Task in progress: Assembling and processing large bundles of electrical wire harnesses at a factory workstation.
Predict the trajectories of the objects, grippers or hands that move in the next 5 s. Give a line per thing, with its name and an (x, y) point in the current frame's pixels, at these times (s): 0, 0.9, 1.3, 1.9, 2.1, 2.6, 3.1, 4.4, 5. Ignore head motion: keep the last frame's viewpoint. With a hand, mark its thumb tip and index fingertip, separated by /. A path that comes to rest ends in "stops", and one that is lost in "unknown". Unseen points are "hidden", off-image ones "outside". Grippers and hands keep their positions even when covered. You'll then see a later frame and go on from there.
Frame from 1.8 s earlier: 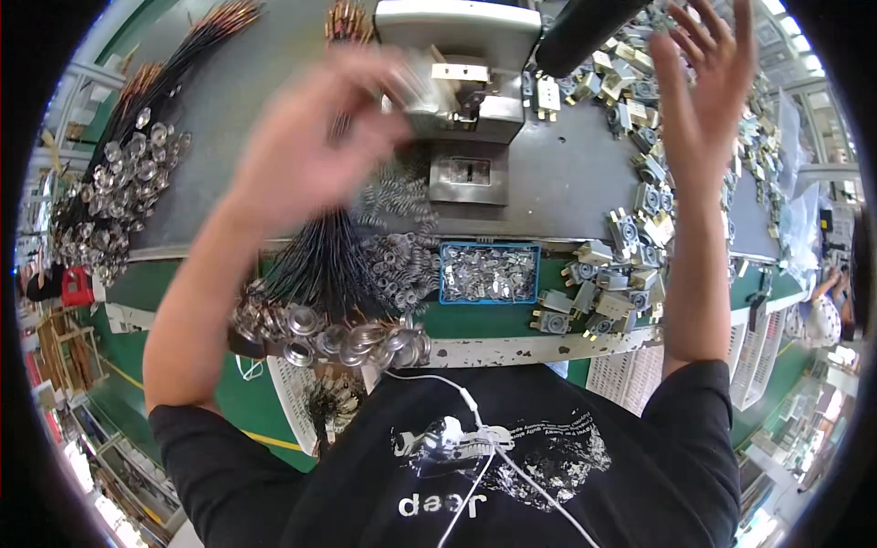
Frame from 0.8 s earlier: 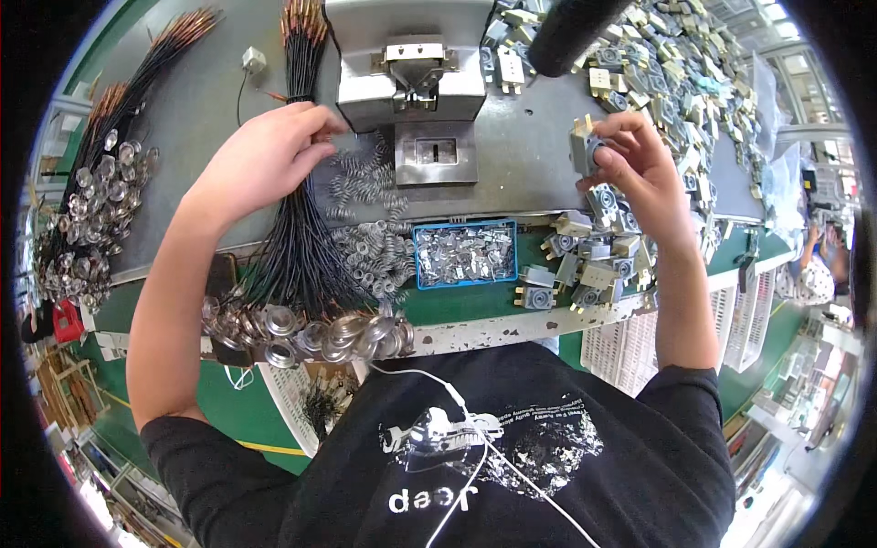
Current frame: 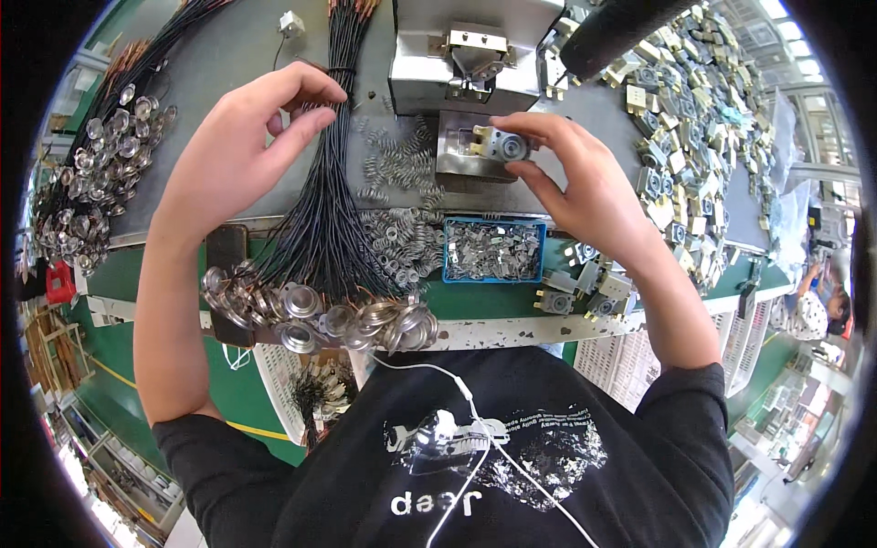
grey thermostat body with brass terminals: (504, 144) (483, 143) stops
black lead with round metal cap: hidden hidden (334, 312) (428, 269) (549, 196) hidden hidden (526, 156) (516, 134)
small coil spring: hidden hidden hidden (353, 212) (339, 169) hidden hidden hidden hidden
left hand: (321, 117)/(327, 97) (315, 245)/(331, 238) (303, 239)/(312, 230) (357, 224)/(365, 203) (349, 186)/(354, 162) (461, 149)/(471, 131) (471, 147)/(470, 137) (442, 155)/(449, 141) (442, 167)/(446, 147)
right hand: (518, 170)/(500, 124) (378, 206)/(375, 188) (351, 221)/(367, 225) (422, 299)/(419, 235) (515, 210)/(514, 182) (503, 235)/(511, 214) (482, 240)/(477, 222) (526, 154)/(494, 128) (510, 136)/(492, 126)

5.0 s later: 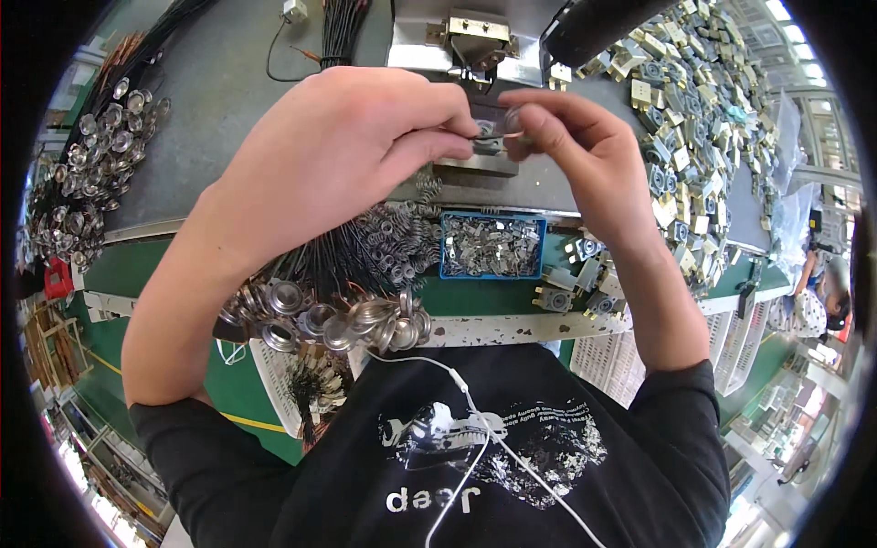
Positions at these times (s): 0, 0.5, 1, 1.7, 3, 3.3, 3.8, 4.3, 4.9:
black lead with round metal cap: (518, 126) (507, 92) (504, 122) (490, 121) (481, 133) stops
black electric screwdriver: (600, 25) (600, 25) (600, 25) (600, 25) outside outside outside outside (675, 20)
left hand: (439, 159)/(445, 138) (441, 134)/(434, 119) (445, 158)/(422, 140) (461, 153)/(475, 114) (466, 153)/(481, 125) (466, 154)/(484, 126) (466, 154)/(484, 125) (469, 152)/(487, 123) (465, 153)/(479, 124)
right hand: (512, 128)/(493, 117) (552, 79)/(508, 57) (491, 151)/(490, 103) (591, 125)/(594, 68) unknown

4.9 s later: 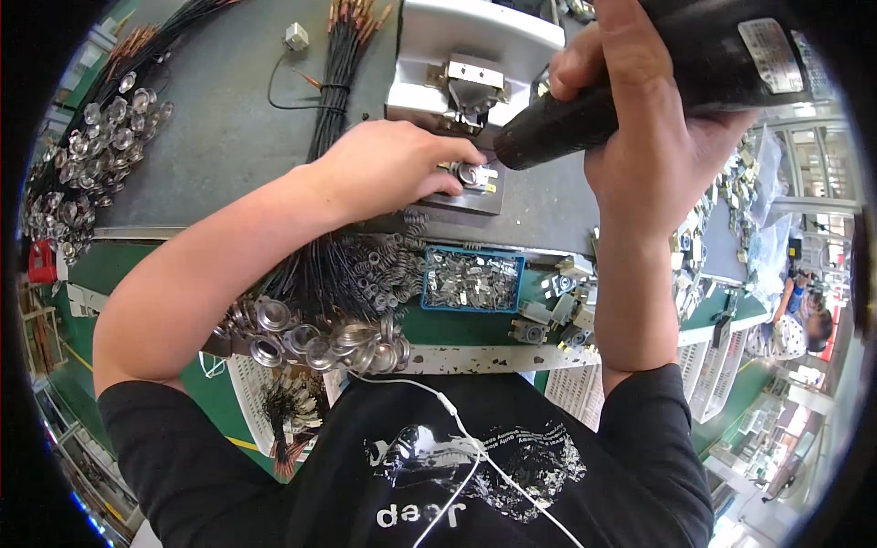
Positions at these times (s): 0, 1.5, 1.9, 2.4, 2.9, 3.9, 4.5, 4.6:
black electric screwdriver: (658, 75) (618, 97) (568, 123) (635, 130) (675, 67) (603, 2) (531, 4) (554, 29)
left hand: (452, 190)/(466, 162) (452, 184)/(466, 157) (452, 185)/(467, 157) (461, 278)/(461, 278) (461, 291)/(474, 287) (463, 283)/(469, 281) (437, 180)/(436, 171) (440, 185)/(434, 175)
right hand: (585, 10)/outside (530, 45)/(567, 22) (529, 42)/(580, 25) (646, 34)/(652, 41) outside outside outside outside

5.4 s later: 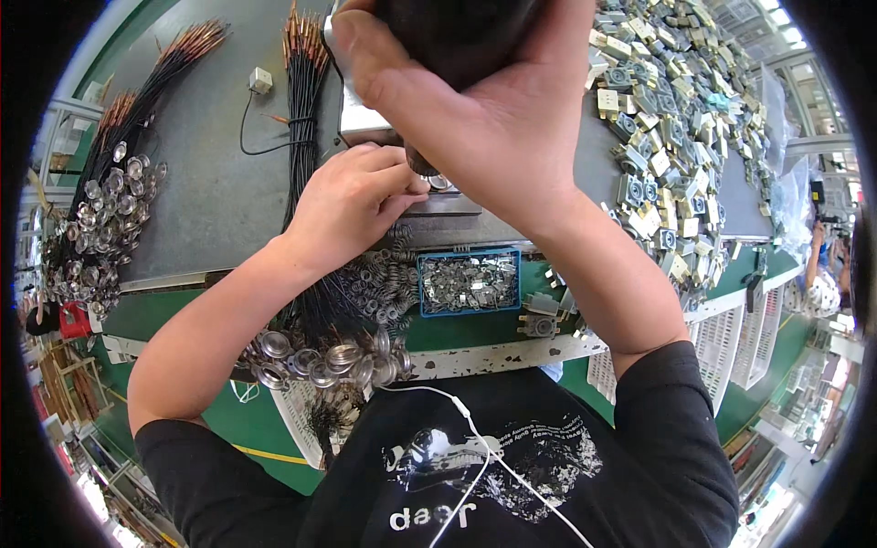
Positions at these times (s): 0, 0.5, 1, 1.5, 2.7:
grey thermostat body with brass terminals: (438, 184) (438, 184) (438, 184) (440, 186) (198, 208)
black lead with round metal cap: (438, 181) (438, 181) (438, 181) (439, 182) (202, 210)
black electric screwdriver: (452, 41) (425, 51) (461, 50) (529, 48) (507, 7)
left hand: (408, 198)/(409, 190) (412, 198)/(414, 188) (423, 194)/(408, 171) (430, 195)/(418, 172) (413, 259)/(445, 238)
right hand: (363, 38)/outside (315, 70)/outside (321, 96)/outside outside (437, 243)/(423, 223)

